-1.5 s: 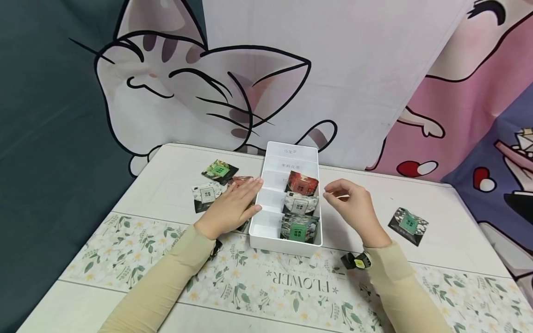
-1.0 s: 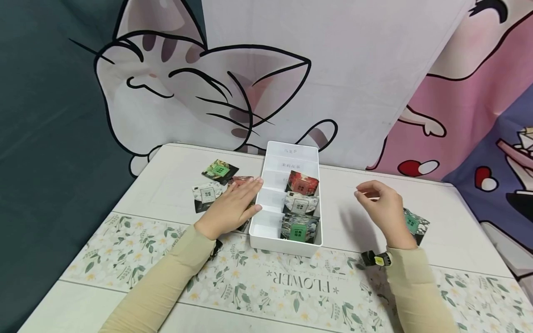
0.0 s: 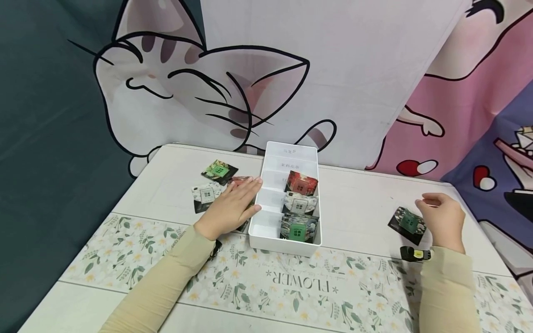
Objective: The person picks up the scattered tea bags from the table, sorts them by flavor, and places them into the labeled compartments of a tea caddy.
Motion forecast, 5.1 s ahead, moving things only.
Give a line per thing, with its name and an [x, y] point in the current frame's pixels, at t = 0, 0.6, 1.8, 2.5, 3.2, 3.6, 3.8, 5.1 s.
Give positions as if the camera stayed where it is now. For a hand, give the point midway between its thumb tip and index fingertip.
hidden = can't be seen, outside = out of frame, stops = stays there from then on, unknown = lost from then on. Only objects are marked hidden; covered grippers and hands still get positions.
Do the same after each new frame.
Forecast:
dark green tea bag: [407, 225] [407, 224] [401, 223] [386, 217] [372, 210] [369, 202] [367, 198] [344, 160]
right hand: [423, 199] [435, 214] [424, 216] [405, 206] [390, 198] [389, 193] [388, 191] [365, 156]

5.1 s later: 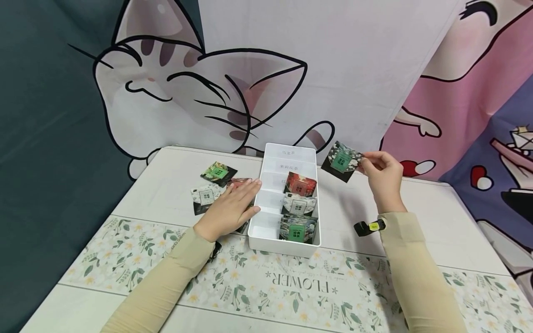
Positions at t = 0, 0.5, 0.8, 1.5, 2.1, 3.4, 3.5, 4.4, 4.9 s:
dark green tea bag: [341, 161] [326, 153] [317, 150] [301, 156] [295, 163] hidden hidden hidden hidden
right hand: [363, 157] [347, 149] [338, 146] [318, 150] [311, 158] [325, 169] [325, 174] [313, 203] [312, 206]

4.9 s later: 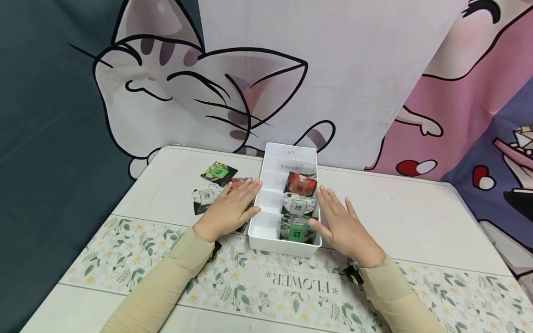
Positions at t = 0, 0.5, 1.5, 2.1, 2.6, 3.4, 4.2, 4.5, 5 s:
light green tea bag: hidden [240, 215] [237, 213] [238, 215] [238, 204] [239, 174] [265, 136] [277, 135] [290, 140]
left hand: [260, 196] [248, 182] [232, 197] [234, 199] [229, 189] [227, 160] [254, 126] [264, 125] [278, 131]

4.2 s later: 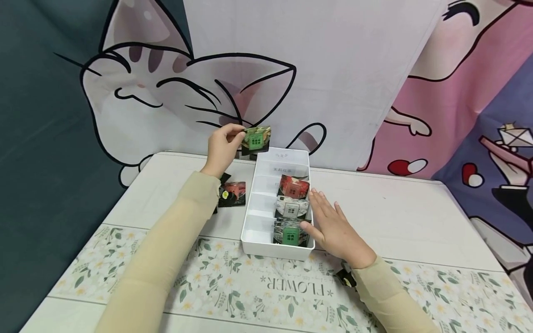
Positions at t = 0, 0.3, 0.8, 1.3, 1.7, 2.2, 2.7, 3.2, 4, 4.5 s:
light green tea bag: [256, 140] [267, 138] [281, 143] [283, 150] [280, 154] [277, 155] stops
left hand: [244, 130] [254, 129] [269, 134] [274, 142] [273, 146] [267, 145] [263, 140] [253, 140] [232, 163] [211, 178]

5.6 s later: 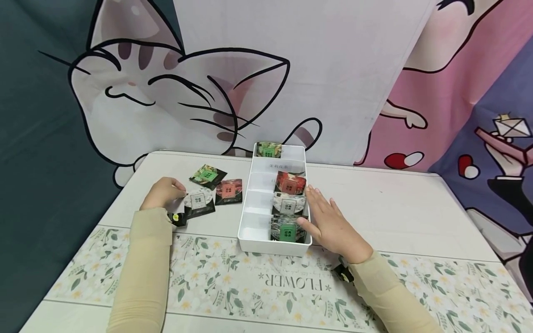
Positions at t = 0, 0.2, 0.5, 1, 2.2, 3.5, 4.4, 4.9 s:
white tea bag: [198, 203] [198, 202] [194, 199] [192, 194] [220, 176] [262, 187] [279, 191] [286, 197]
left hand: [182, 193] [181, 193] [178, 189] [178, 179] [205, 161] [249, 170] [266, 175] [274, 180]

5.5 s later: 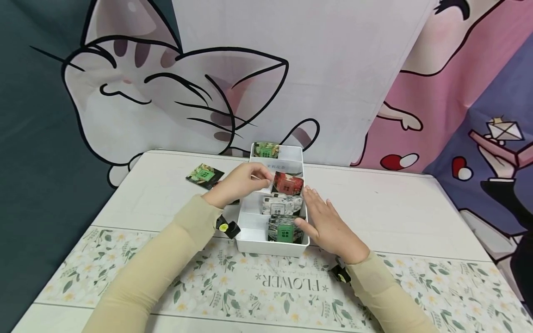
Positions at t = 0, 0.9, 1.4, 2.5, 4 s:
red tea bag: [227, 193] [227, 193] [227, 193] [230, 191] [228, 178]
left hand: [270, 182] [219, 165] [213, 181] [213, 189] [213, 175]

